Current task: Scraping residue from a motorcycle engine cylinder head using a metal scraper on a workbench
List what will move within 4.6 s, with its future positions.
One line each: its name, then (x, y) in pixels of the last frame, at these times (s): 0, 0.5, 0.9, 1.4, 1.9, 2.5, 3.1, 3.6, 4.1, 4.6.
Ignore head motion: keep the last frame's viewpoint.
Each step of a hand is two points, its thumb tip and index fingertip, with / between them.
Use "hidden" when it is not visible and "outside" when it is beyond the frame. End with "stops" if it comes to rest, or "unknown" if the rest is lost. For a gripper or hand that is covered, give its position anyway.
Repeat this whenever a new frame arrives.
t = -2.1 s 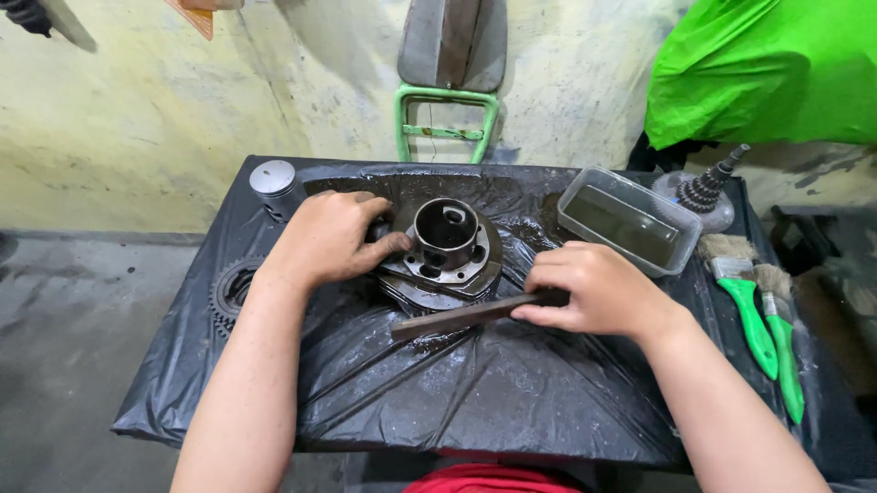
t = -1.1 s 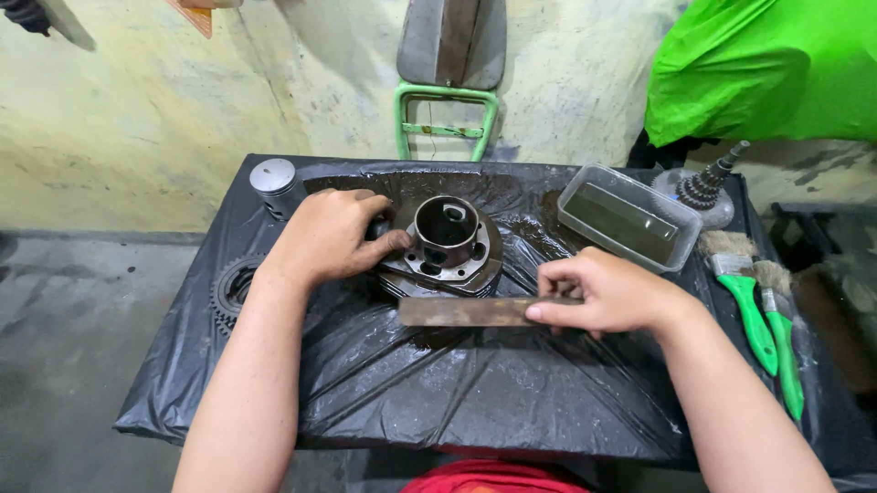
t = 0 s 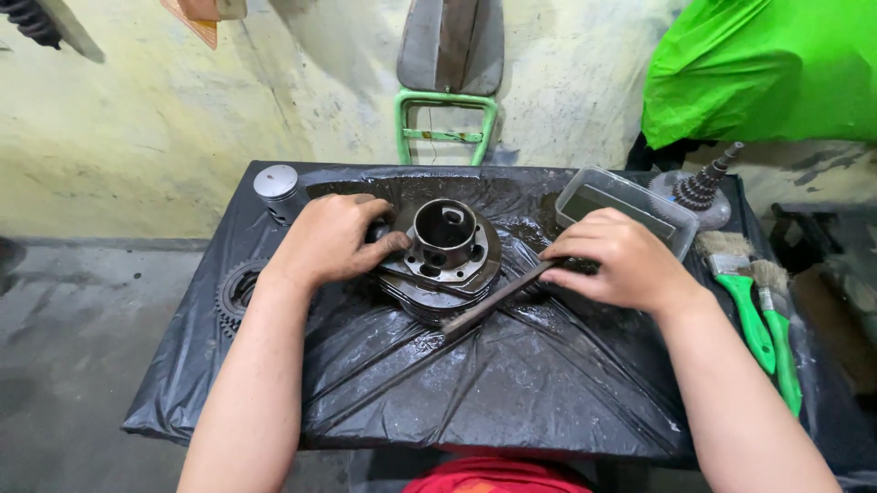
wooden-handled wire brush: (513, 289) (517, 286) (513, 289) (501, 305) (499, 294) (513, 288) (491, 304) (489, 306) (480, 312) (479, 311)
right hand: (544, 273)/(547, 260) (550, 266)/(555, 253) (543, 268)/(536, 255) (525, 292)/(531, 273) (519, 283)/(523, 263) (539, 270)/(540, 254) (516, 296)/(518, 284) (514, 294)/(521, 276) (507, 303)/(515, 287) (506, 303)/(516, 289)

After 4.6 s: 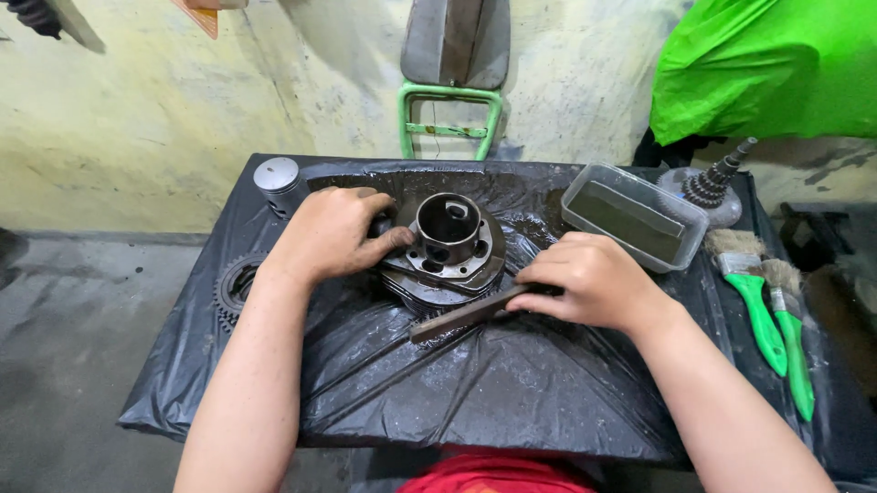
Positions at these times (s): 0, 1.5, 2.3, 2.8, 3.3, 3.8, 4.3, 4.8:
wooden-handled wire brush: (482, 308) (480, 310) (520, 286) (527, 281) (529, 285) (512, 293) (497, 299) (498, 297)
right hand: (510, 300)/(520, 286) (509, 307)/(531, 292) (542, 274)/(557, 255) (550, 270)/(568, 253) (554, 268)/(564, 251) (538, 276)/(552, 257) (525, 309)/(541, 272) (528, 296)/(535, 262)

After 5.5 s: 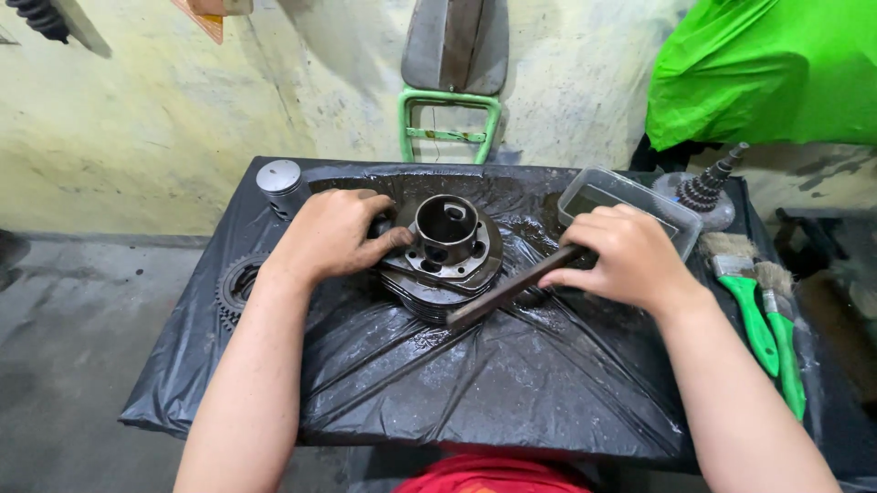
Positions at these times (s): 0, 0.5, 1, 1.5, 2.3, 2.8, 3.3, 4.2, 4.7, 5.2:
wooden-handled wire brush: (517, 285) (514, 287) (498, 297) (495, 304) (520, 284) (505, 294) (500, 292) (482, 301) (488, 298) (493, 297)
right hand: (545, 278)/(570, 252) (539, 279)/(555, 258) (525, 287)/(536, 266) (526, 291)/(530, 271) (552, 268)/(558, 246) (533, 277)/(538, 256) (532, 277)/(539, 259) (513, 286)/(520, 265) (518, 282)/(525, 260) (522, 281)/(530, 259)

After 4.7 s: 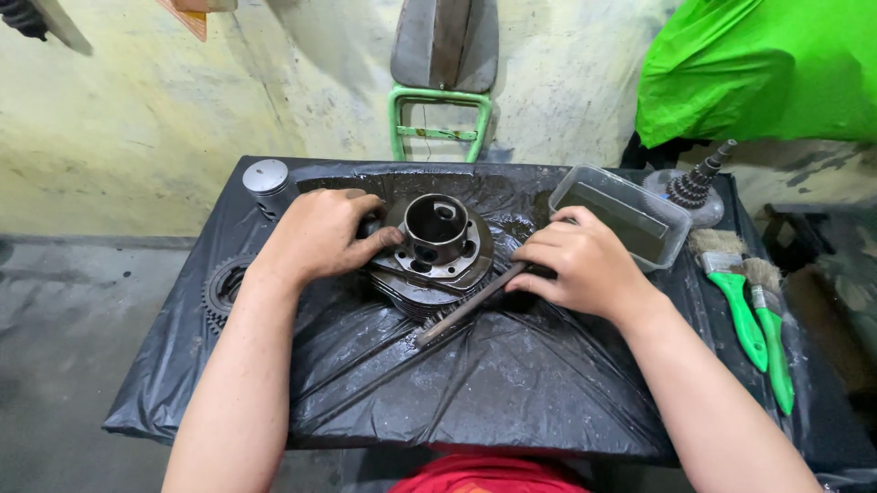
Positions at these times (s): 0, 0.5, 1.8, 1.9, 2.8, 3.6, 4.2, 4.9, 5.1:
wooden-handled wire brush: (480, 297) (484, 296) (499, 284) (521, 269) (484, 294) (523, 267) (515, 271) (492, 288) (517, 268)
right hand: (509, 281)/(517, 259) (514, 280)/(522, 258) (525, 266)/(534, 243) (553, 248)/(560, 226) (512, 274)/(523, 252) (550, 248)/(559, 226) (540, 252)/(554, 227) (517, 265)/(528, 243) (544, 247)/(553, 226)

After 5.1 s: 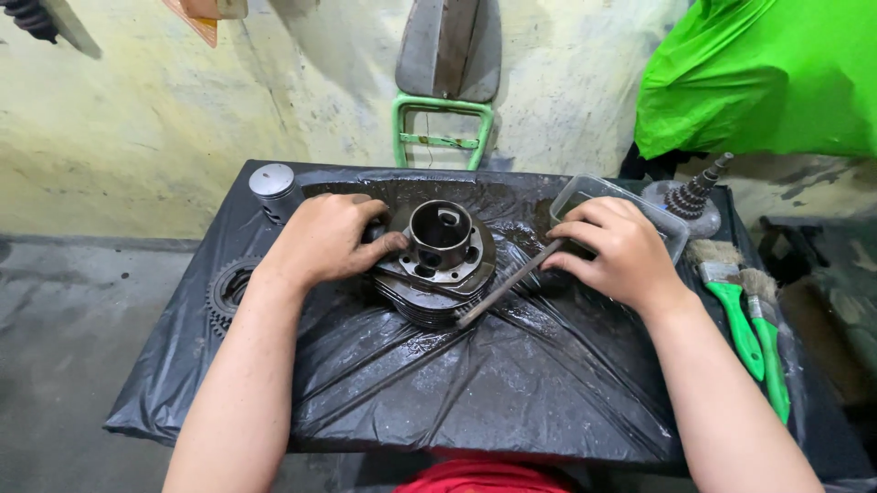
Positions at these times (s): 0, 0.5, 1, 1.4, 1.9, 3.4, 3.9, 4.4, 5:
wooden-handled wire brush: (518, 275) (520, 275) (524, 274) (514, 278) (514, 279) (487, 299) (496, 291) (487, 302) (508, 284)
right hand: (544, 254)/(553, 234) (545, 254)/(555, 232) (547, 257)/(562, 233) (538, 261)/(555, 238) (537, 264)/(552, 240) (510, 279)/(523, 255) (519, 273)/(530, 249) (510, 282)/(522, 258) (532, 265)/(545, 240)

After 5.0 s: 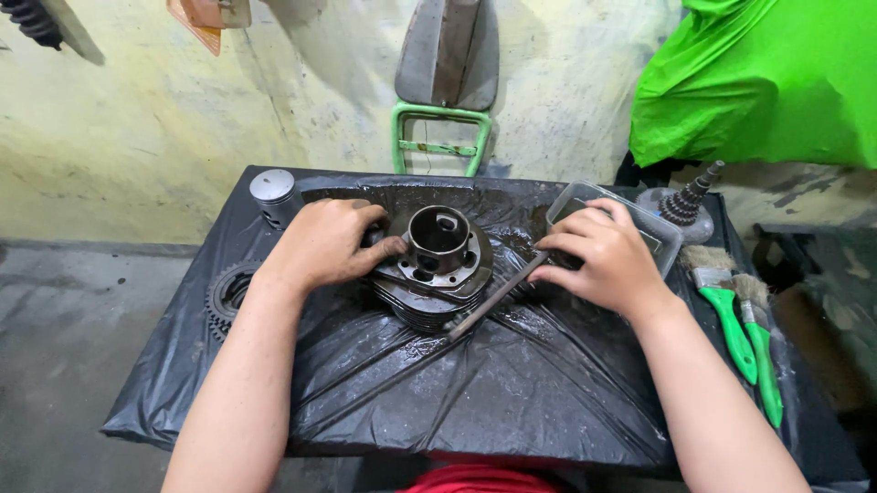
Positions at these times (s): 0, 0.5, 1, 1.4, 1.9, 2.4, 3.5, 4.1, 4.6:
wooden-handled wire brush: (506, 289) (506, 287) (504, 289) (484, 305) (486, 306) (486, 305) (493, 298) (510, 288) (511, 287)
right hand: (530, 271)/(542, 246) (531, 270)/(543, 247) (528, 274)/(540, 250) (505, 291)/(519, 267) (506, 289)/(521, 266) (508, 288)/(521, 266) (515, 283)/(530, 261) (535, 272)/(549, 247) (535, 272)/(548, 248)

